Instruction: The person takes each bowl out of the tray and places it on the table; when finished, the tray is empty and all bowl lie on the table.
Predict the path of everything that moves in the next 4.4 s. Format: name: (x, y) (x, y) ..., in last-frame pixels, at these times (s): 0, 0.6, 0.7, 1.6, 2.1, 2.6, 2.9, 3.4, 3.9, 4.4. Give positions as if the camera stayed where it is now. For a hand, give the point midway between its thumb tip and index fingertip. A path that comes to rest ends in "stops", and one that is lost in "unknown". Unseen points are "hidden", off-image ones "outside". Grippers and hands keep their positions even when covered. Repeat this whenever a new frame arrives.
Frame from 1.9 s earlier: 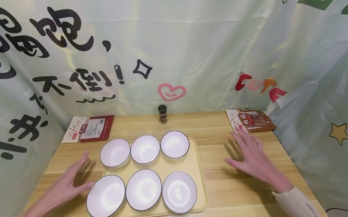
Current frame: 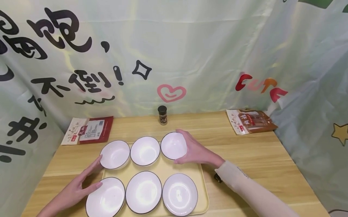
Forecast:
white bowl with dark rim: (175, 146) (176, 148) (177, 148) (196, 142) (207, 141) (211, 142) stops
right hand: (178, 147) (179, 148) (180, 148) (200, 142) (211, 141) (214, 142) (215, 143) (214, 143) (214, 142) (218, 137)

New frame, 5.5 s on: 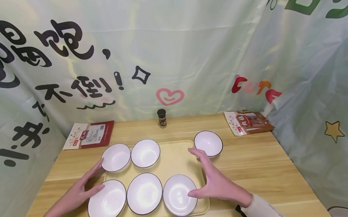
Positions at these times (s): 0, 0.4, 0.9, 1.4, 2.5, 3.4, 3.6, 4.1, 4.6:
white bowl with dark rim: (180, 195) (180, 195) (180, 195) (180, 196) (192, 170) (222, 142) (229, 139) (239, 136) (239, 140)
right hand: (191, 172) (184, 189) (182, 195) (181, 196) (195, 171) (225, 142) (233, 137) (244, 134) (243, 139)

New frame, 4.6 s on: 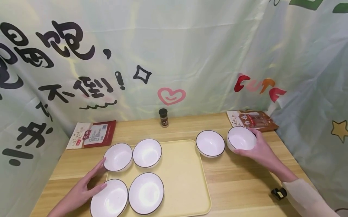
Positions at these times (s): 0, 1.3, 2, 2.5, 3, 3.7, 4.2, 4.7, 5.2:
white bowl with dark rim: (241, 140) (238, 145) (234, 149) stops
right hand: (246, 139) (245, 135) (220, 131) (196, 134) (171, 142) (151, 153) (150, 153) (150, 152) (154, 152)

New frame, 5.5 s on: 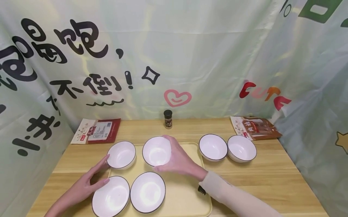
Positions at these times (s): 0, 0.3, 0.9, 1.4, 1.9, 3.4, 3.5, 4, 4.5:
white bowl with dark rim: (157, 152) (166, 149) (194, 138) (217, 140) (241, 141) (277, 143) (277, 145) (272, 148) (270, 148)
right hand: (162, 151) (171, 149) (198, 138) (221, 138) (246, 139) (285, 143) (284, 144) (279, 146) (278, 146)

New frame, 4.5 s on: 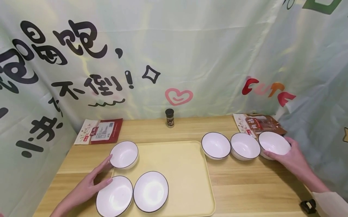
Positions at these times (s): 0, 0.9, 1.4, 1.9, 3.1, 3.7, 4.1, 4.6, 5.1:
right hand: (282, 144) (285, 135) (271, 131) (245, 134) (174, 171) (157, 190) (154, 192) stops

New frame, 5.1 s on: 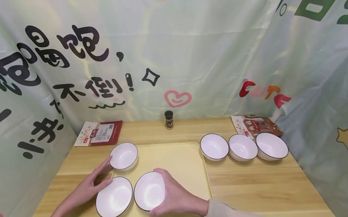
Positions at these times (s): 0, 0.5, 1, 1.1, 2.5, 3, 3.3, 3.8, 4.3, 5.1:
white bowl with dark rim: (150, 192) (161, 185) (173, 177) (177, 177) (221, 175) (226, 177) (226, 176) stops
right hand: (153, 192) (165, 186) (177, 179) (180, 178) (225, 175) (229, 177) (229, 177) (229, 177) (229, 177) (223, 161)

